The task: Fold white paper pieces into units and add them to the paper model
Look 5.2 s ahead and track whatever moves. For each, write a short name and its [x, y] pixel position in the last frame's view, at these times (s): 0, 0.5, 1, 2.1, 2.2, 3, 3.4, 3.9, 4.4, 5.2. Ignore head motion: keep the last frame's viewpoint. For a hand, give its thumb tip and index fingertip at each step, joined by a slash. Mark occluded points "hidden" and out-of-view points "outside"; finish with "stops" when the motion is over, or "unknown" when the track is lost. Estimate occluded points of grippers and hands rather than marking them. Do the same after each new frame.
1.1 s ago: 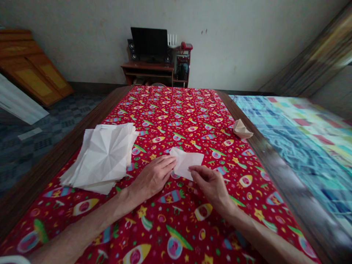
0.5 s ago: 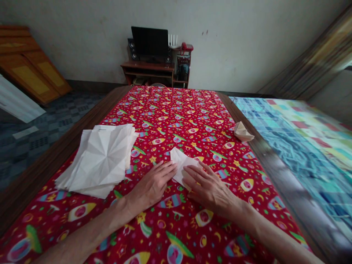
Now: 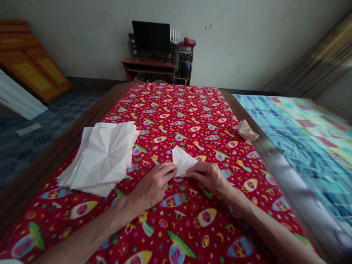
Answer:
left hand: [167, 177]/[181, 171] [169, 179]/[185, 170] [170, 182]/[182, 173] [171, 175]/[185, 173] [173, 164]/[183, 163] [180, 160]/[179, 158] [180, 161]/[182, 142] [175, 165]/[182, 149] [172, 169]/[178, 151] [174, 174]/[178, 150]
right hand: [188, 174]/[187, 176] [186, 167]/[189, 170] [186, 166]/[191, 170] [186, 177]/[180, 173] [186, 177]/[180, 174] [188, 175]/[179, 165] [188, 174]/[182, 169] stops

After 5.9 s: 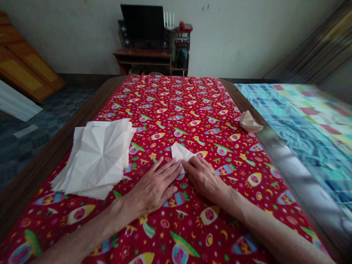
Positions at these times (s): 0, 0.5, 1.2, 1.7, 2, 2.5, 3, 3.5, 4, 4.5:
white folded paper sheet: [182, 157] [184, 158] [189, 160] [187, 161] [188, 161] [186, 157] [183, 156] [183, 157] [182, 157] [183, 153]
left hand: [176, 187]/[185, 169] [177, 190]/[185, 175] [185, 166]/[186, 164] [184, 166]/[189, 147] [183, 166]/[189, 147] [181, 160]/[179, 149] [179, 155]/[177, 149] [174, 150]/[173, 153] [164, 159]/[173, 155] [189, 180]/[196, 163]
right hand: [188, 171]/[183, 168] [194, 181]/[186, 173] [198, 169]/[203, 165] [200, 168]/[204, 166] [201, 167]/[204, 166] [200, 153]/[201, 156] [190, 155]/[194, 152] [194, 154]/[193, 158] [197, 161]/[191, 160] [197, 166]/[190, 164]

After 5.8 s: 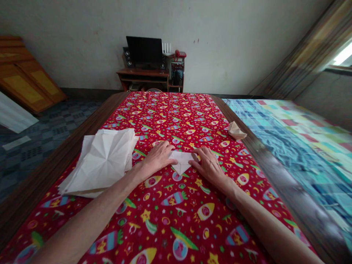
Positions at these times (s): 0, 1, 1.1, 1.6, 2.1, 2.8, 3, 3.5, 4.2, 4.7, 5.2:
left hand: [176, 161]/[175, 151] [168, 156]/[172, 160] [168, 162]/[171, 164] [168, 169]/[172, 166] [168, 160]/[166, 165] [169, 159]/[172, 152] [178, 171]/[187, 166] [186, 181]/[189, 166] [173, 178]/[178, 164] [160, 170]/[167, 161] [160, 171]/[167, 159]
right hand: [191, 160]/[192, 154] [195, 160]/[193, 163] [194, 164]/[193, 167] [193, 171]/[190, 170] [194, 164]/[194, 166] [193, 162]/[196, 166] [193, 162]/[196, 166] [195, 163]/[191, 157] [194, 181]/[185, 169] [184, 167]/[184, 166] [183, 167]/[185, 168]

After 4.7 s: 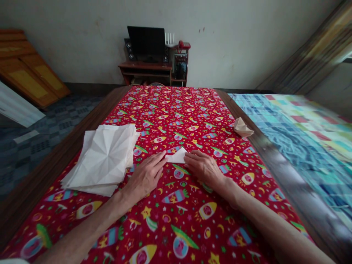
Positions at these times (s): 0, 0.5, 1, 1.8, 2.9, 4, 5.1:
white folded paper sheet: [181, 156] [180, 156] [181, 156] [177, 152] [182, 158] [180, 163] [181, 164]
left hand: [161, 168]/[169, 158] [161, 168]/[168, 156] [161, 168]/[168, 157] [172, 162]/[170, 146] [180, 154]/[181, 156] [174, 164]/[183, 155] [174, 162]/[173, 164]
right hand: [186, 165]/[186, 164] [185, 165]/[188, 165] [188, 165]/[184, 162] [184, 157]/[183, 156] [187, 156]/[187, 155] [184, 172]/[183, 171] [189, 164]/[190, 169]

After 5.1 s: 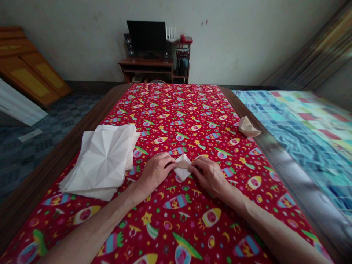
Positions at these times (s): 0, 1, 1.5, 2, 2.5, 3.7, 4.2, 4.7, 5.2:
white folded paper sheet: [183, 166] [183, 167] [185, 166] [183, 165] [182, 167] [188, 160] [190, 164] stops
left hand: [176, 164]/[175, 166] [176, 161]/[171, 163] [182, 176]/[189, 164] [183, 182]/[189, 166] [170, 177]/[175, 163] [180, 160]/[187, 157] [180, 175]/[191, 169] [180, 174]/[192, 171] [186, 168]/[187, 166]
right hand: [191, 167]/[192, 172] [190, 163]/[194, 167] [190, 163]/[195, 167] [189, 172]/[182, 168] [200, 179]/[187, 171] [197, 155]/[190, 150] [198, 164]/[195, 159] [203, 173]/[196, 168] [200, 172]/[195, 168]

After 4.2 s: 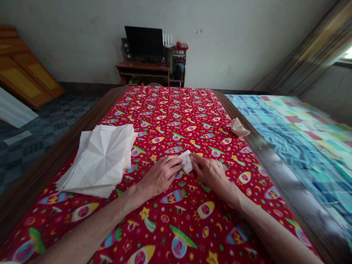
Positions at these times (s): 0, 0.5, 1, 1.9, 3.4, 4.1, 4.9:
left hand: [177, 172]/[187, 166] [177, 172]/[188, 168] [182, 165]/[184, 164] [181, 155]/[179, 159] [178, 170]/[184, 159] [183, 157]/[180, 159] [184, 159]/[185, 148]
right hand: [194, 162]/[191, 158] [198, 170]/[192, 166] [196, 169]/[191, 165] [194, 158]/[197, 163] [201, 174]/[191, 165] [199, 167]/[192, 164] [190, 163]/[185, 157]

